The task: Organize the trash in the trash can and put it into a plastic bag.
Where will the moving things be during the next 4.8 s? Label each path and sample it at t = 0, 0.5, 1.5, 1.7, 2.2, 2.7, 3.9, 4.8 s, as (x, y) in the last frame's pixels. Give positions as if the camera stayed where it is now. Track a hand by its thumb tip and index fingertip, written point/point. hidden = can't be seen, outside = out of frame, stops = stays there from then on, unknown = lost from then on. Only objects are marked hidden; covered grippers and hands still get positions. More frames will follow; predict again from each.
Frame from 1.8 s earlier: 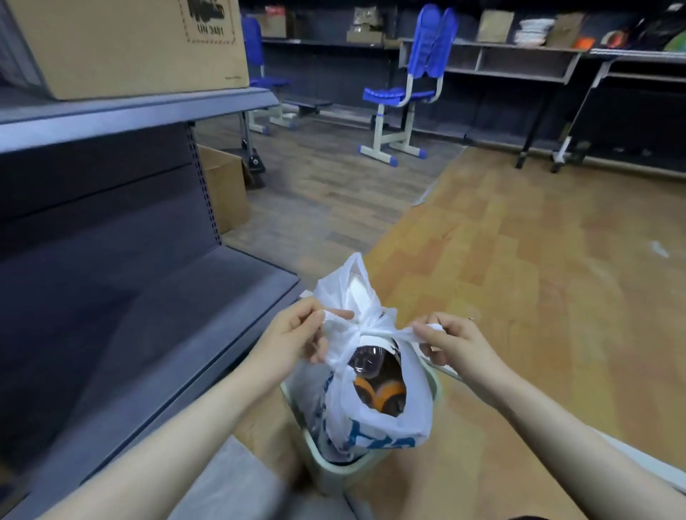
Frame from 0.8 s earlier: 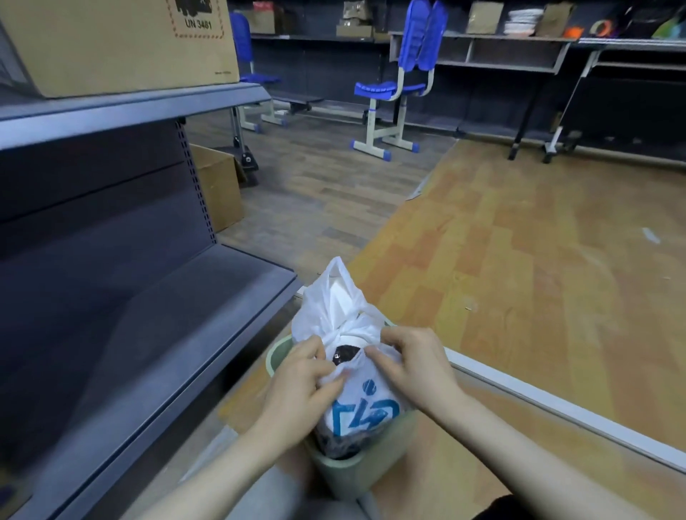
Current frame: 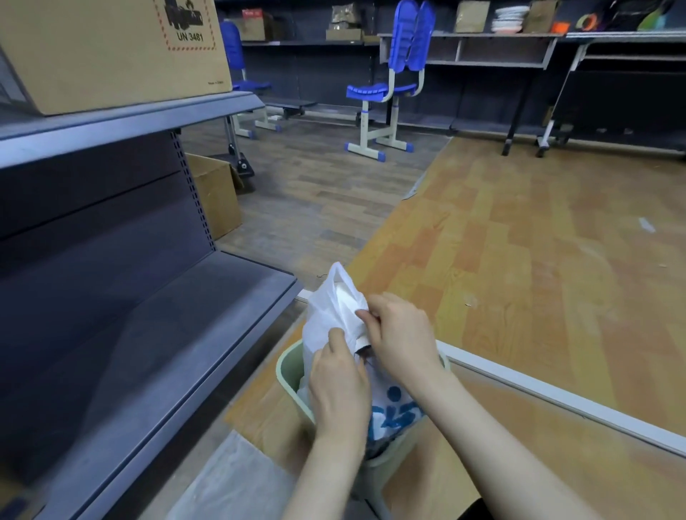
white plastic bag with blue print: (359, 370) (368, 363) (394, 394) (390, 388) (402, 377) (410, 379) (395, 393) (385, 384)
left hand: (355, 350)/(343, 333) (305, 306)/(300, 309) (354, 294)/(345, 308) (357, 313)/(350, 327) (388, 352)/(375, 350) (379, 338)/(375, 335) (422, 455)/(347, 380) (386, 376)/(377, 366)
right hand: (358, 304)/(374, 323) (362, 319)/(394, 319) (355, 336)/(364, 346) (361, 322)/(370, 329) (398, 309)/(428, 334) (390, 309)/(438, 321) (409, 365)/(393, 351) (376, 343)/(380, 332)

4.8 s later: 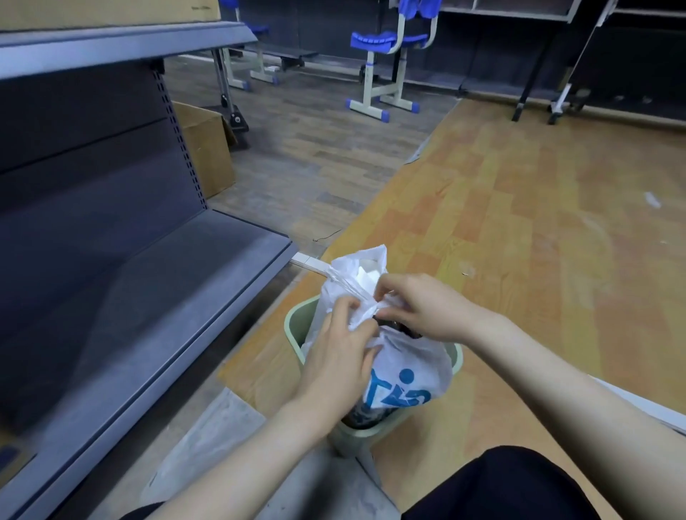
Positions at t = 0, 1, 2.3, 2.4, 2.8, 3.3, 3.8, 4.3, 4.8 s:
white plastic bag with blue print: (381, 348) (380, 354) (373, 358) (372, 359) (375, 357) (389, 359) (379, 350) (354, 355) (367, 364)
left hand: (382, 341)/(373, 330) (334, 277)/(341, 282) (341, 262)/(348, 269) (344, 265)/(349, 271) (370, 267)/(369, 294) (359, 299)/(351, 307) (338, 291)/(329, 303) (342, 279)/(348, 306) (345, 276)/(339, 309)
right hand: (374, 307)/(378, 296) (361, 289)/(359, 300) (343, 301)/(353, 308) (341, 302)/(350, 310) (379, 321)/(380, 312) (383, 293)/(432, 298) (401, 307)/(433, 338) (354, 317)/(378, 327) (379, 302)/(395, 322)

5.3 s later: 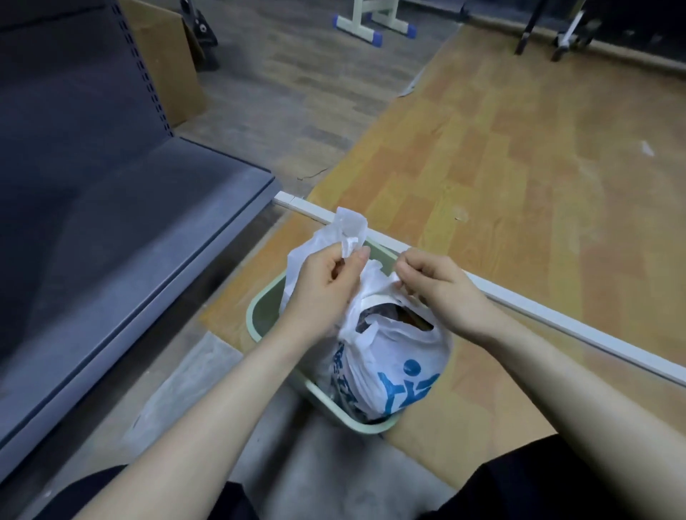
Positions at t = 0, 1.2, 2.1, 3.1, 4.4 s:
white plastic bag with blue print: (381, 335) (364, 346) (362, 340) (365, 351) (375, 356)
left hand: (365, 248)/(358, 276) (357, 279)/(350, 282) (352, 279)/(335, 272) (355, 280)/(341, 269) (347, 282)/(337, 268)
right hand: (392, 265)/(407, 289) (356, 288)/(351, 298) (354, 264)/(345, 263) (371, 273)/(361, 263) (351, 291)/(353, 285)

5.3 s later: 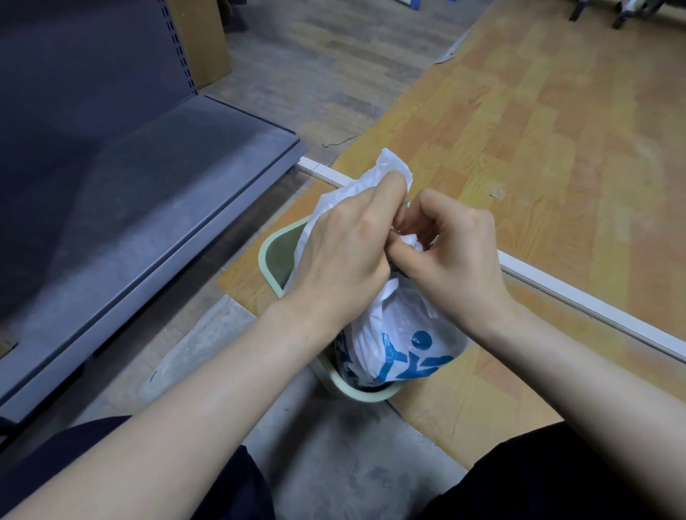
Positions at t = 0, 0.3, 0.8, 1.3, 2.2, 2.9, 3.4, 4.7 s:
white plastic bag with blue print: (391, 311) (389, 309) (385, 307) (393, 299) (387, 300) (386, 306) (391, 316) (408, 320)
left hand: (382, 225)/(392, 220) (374, 222)/(384, 217) (375, 230)/(395, 231) (365, 222)/(368, 232) (357, 228)/(360, 238) (374, 231)/(384, 234) (353, 231)/(368, 252) (368, 310)/(385, 320)
right hand: (397, 235)/(405, 233) (392, 230)/(400, 224) (394, 230)/(394, 236) (389, 240)/(390, 232) (419, 260)/(428, 276) (420, 260)/(435, 266) (440, 262)/(440, 275) (381, 292)/(391, 273)

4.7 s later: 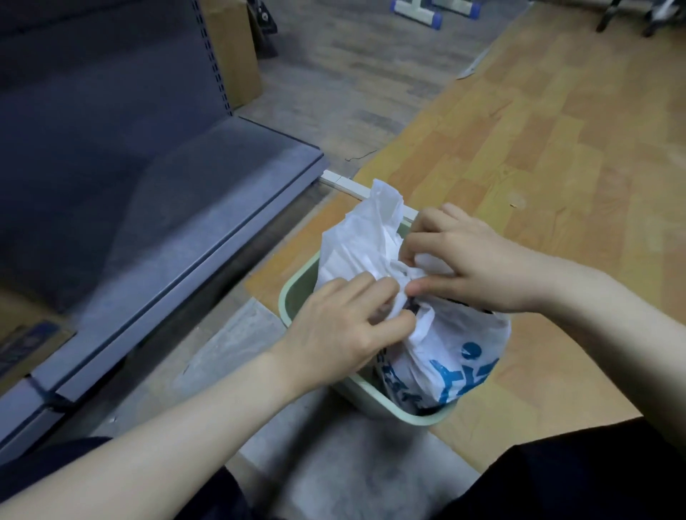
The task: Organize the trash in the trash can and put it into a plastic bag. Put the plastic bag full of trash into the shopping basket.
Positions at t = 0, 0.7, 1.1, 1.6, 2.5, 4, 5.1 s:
white plastic bag with blue print: (418, 311) (426, 289) (422, 277) (441, 252) (456, 65) hidden hidden
pale green trash can: (367, 391) (340, 317) (379, 351) (431, 334) (429, 248) hidden hidden
left hand: (382, 302)/(397, 310) (424, 403)/(403, 374) (370, 341)/(365, 351) (381, 312)/(356, 312) (400, 252)/(371, 214) unknown
right hand: (393, 286)/(403, 269) (449, 237)/(444, 249) (431, 242)/(425, 218) (462, 195)/(476, 188) outside unknown

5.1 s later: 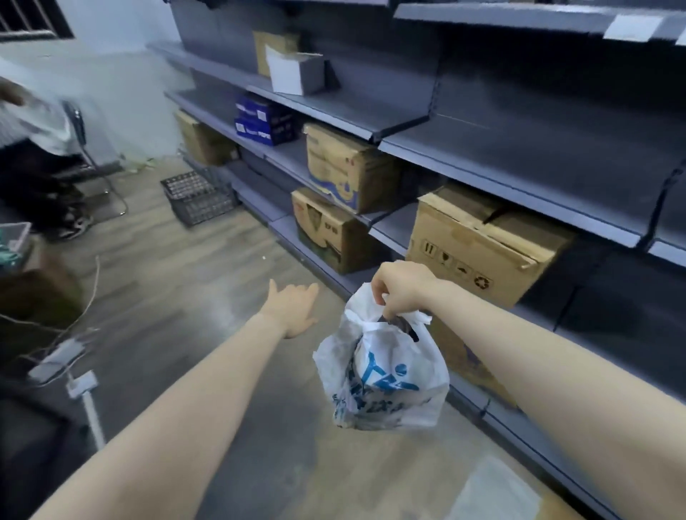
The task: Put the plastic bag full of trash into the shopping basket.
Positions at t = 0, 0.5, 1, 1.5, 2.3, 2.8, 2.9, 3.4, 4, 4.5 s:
white plastic bag with blue print: (383, 367) (240, 293) (206, 232) (158, 196) (140, 148) (126, 128) (128, 127) (137, 114) (151, 113) (175, 129)
left hand: (316, 317)/(312, 288) (208, 277)/(203, 264) (166, 230)/(162, 219) (111, 196)/(109, 187) (101, 141)/(99, 135) (100, 124)/(102, 121) (105, 121)/(107, 117) (104, 107)/(107, 104) (133, 105)/(138, 105) (165, 124)/(168, 125)
right hand: (383, 317)/(380, 306) (247, 249)/(243, 247) (204, 203)/(197, 199) (162, 166)/(158, 166) (138, 128)/(141, 126) (133, 113)/(132, 109) (135, 112)/(135, 108) (142, 102)/(140, 98) (160, 107)/(161, 107) (180, 126)/(182, 128)

